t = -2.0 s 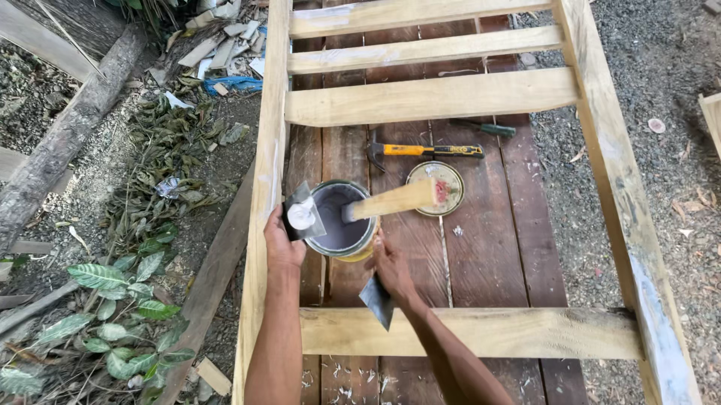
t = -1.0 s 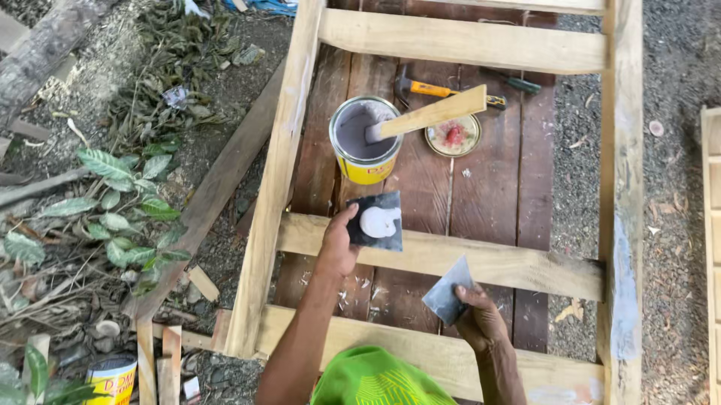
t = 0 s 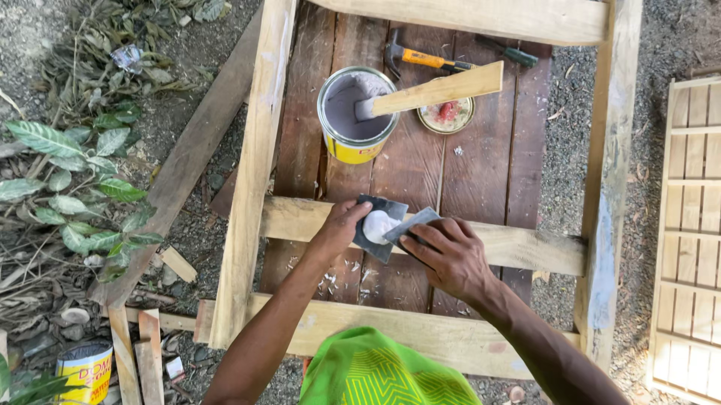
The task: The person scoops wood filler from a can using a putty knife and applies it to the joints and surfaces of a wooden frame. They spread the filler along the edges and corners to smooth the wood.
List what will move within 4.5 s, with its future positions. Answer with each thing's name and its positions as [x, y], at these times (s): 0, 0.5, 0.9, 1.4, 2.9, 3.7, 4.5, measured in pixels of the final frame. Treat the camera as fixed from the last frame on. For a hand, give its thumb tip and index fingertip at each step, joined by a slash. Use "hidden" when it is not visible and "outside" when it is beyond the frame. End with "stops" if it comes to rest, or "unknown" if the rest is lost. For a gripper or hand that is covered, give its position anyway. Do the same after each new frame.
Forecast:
dark metal scraper plate with filler blob: [379, 226] [394, 220] [401, 204] [321, 184] [390, 209] [393, 214] [391, 217]
plain metal putty scraper blade: [411, 226] [409, 227] [413, 223] [366, 139] [479, 138] hidden hidden
left hand: [367, 205]/[378, 215] [386, 203]/[397, 212] [388, 190]/[403, 192] [288, 180]/[297, 172] [370, 197]/[379, 196] [375, 201]/[385, 204] [374, 202]/[384, 206]
right hand: [428, 259]/[406, 239] [424, 257]/[401, 236] [434, 261]/[408, 242] [384, 162]/[378, 148] [486, 148]/[484, 135] [479, 114]/[470, 102] [472, 117]/[470, 107]

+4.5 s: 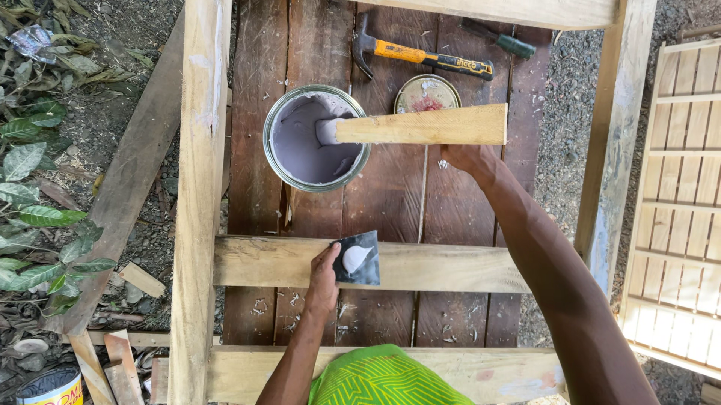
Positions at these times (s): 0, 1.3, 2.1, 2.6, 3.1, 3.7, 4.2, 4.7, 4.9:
dark metal scraper plate with filler blob: [357, 259] [372, 248] [488, 386] [498, 393] outside outside outside outside outside
plain metal putty scraper blade: hidden [467, 207] [542, 404] outside outside outside outside outside outside
left hand: [336, 245]/[348, 245] [351, 237]/[361, 235] [475, 369]/[483, 355] [486, 381]/[481, 396] outside outside outside outside outside
right hand: [441, 133]/[437, 122] [467, 207]/[463, 195] outside outside outside outside outside outside outside

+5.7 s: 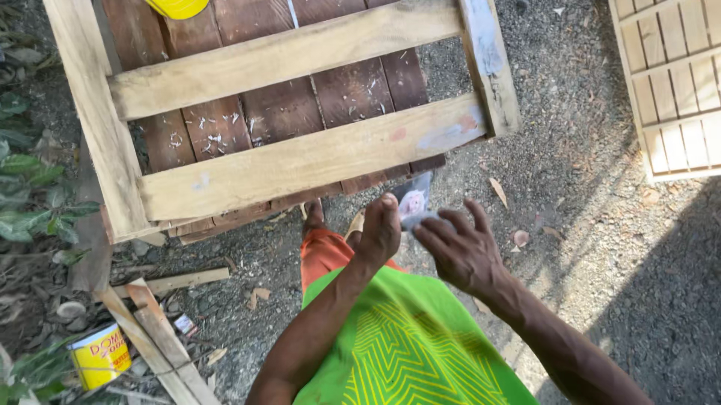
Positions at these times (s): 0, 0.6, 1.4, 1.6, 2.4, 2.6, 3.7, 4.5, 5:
dark metal scraper plate with filler blob: [412, 199] [409, 208] [412, 200] [417, 199] [419, 202] [420, 208] [515, 222] [527, 234] [508, 224]
plain metal putty scraper blade: [421, 220] [431, 209] [423, 219] [423, 215] [432, 225] [434, 227] [587, 256] [611, 278] [556, 244]
left hand: [392, 202]/[392, 220] [385, 202]/[392, 222] [394, 190]/[408, 196] [396, 195]/[410, 200] [391, 186]/[412, 188] [395, 189]/[413, 196] [488, 172]/[528, 190] [502, 179]/[538, 205] [476, 178]/[507, 195]
right hand: [442, 239]/[421, 229] [446, 230]/[425, 221] [442, 227]/[421, 219] [447, 228]/[423, 217] [448, 243]/[425, 234] [454, 244]/[431, 235] [613, 231]/[608, 233] [641, 254]/[616, 249] [587, 234]/[580, 232]

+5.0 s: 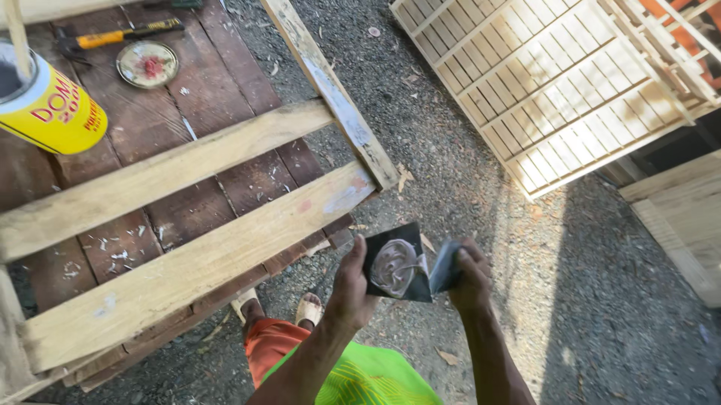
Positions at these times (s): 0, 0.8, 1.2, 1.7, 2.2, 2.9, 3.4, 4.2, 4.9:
dark metal scraper plate with filler blob: [397, 264] [380, 246] [398, 253] [408, 280] [399, 269] [386, 256] [406, 257] [384, 266] [397, 289]
plain metal putty scraper blade: [445, 267] [436, 292] [432, 285] [470, 258] [427, 287] [446, 304] [421, 284] [422, 291] [452, 283]
left hand: [357, 237]/[388, 242] [333, 232]/[355, 219] [367, 247]/[367, 268] [379, 264]/[399, 261] [377, 246]/[397, 250] [348, 239]/[353, 233] [383, 274]/[392, 252] [350, 239]/[373, 237] [385, 282]/[394, 269]
right hand: [461, 250]/[457, 251] [445, 292]/[447, 275] [440, 284]/[442, 270] [480, 264]/[482, 256] [428, 316]/[436, 303] [464, 299]/[463, 287] [433, 281]/[435, 269] [423, 298]/[421, 282] [471, 291]/[473, 277]

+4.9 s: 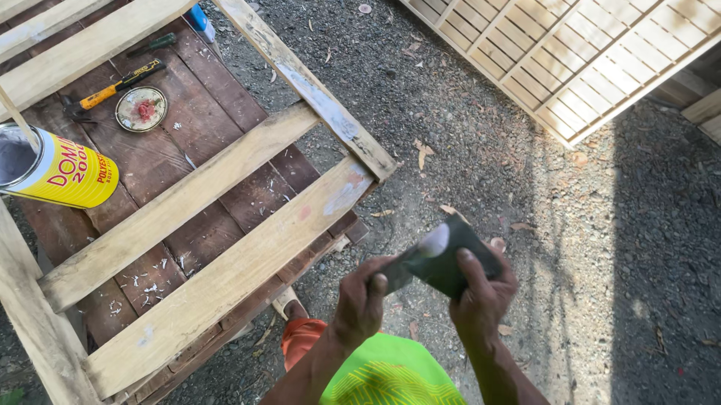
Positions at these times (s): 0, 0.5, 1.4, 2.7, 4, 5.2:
dark metal scraper plate with filler blob: [394, 272] [376, 248] [261, 209] [231, 160] [260, 126] [284, 126]
plain metal putty scraper blade: [448, 256] [428, 276] [299, 200] [310, 195] [269, 155] [293, 145]
left hand: [379, 268]/[390, 253] [331, 229]/[357, 221] [237, 217]/[253, 207] [218, 148]/[227, 146] [256, 121]/[261, 132] [286, 118]/[281, 129]
right hand: [467, 261]/[471, 247] [434, 277]/[429, 270] [305, 196]/[308, 187] [313, 199]/[313, 191] [281, 174]/[260, 164] [297, 166]/[286, 145]

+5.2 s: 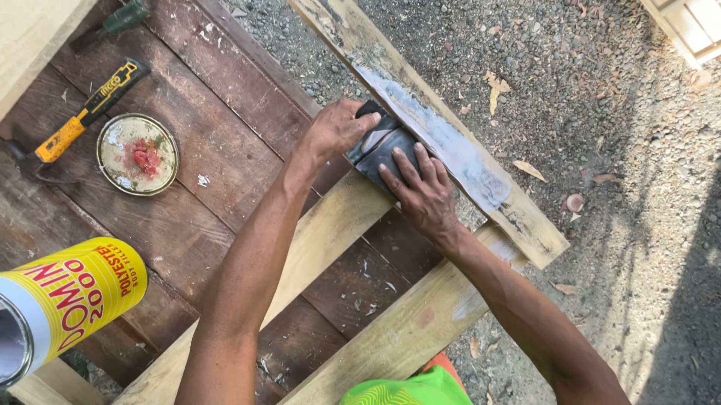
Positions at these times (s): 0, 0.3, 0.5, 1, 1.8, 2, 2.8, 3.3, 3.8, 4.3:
dark metal scraper plate with filler blob: [370, 130] [368, 132] [374, 132] [390, 124] [397, 119] [396, 123] [395, 125] [395, 124] [400, 125] [388, 125]
plain metal putty scraper blade: [386, 160] [389, 167] [398, 182] [391, 173] [397, 154] [400, 152] [405, 155] [401, 157] [411, 153] [416, 182]
left hand: [375, 117]/[361, 132] [375, 119]/[360, 132] [381, 118]/[361, 134] [399, 124]/[387, 132] [407, 117]/[387, 133] [407, 122]/[388, 134] [402, 121]/[390, 130] [405, 120]/[391, 128] [412, 122]/[393, 132] [399, 124]/[384, 133]
right hand: [396, 193]/[379, 167] [411, 192]/[384, 172] [412, 207]/[387, 185] [400, 207]/[383, 189] [397, 190]/[376, 167] [400, 187]/[380, 163] [411, 188]/[397, 167] [397, 191]/[380, 169] [416, 190]/[400, 169] [419, 216]/[407, 188]

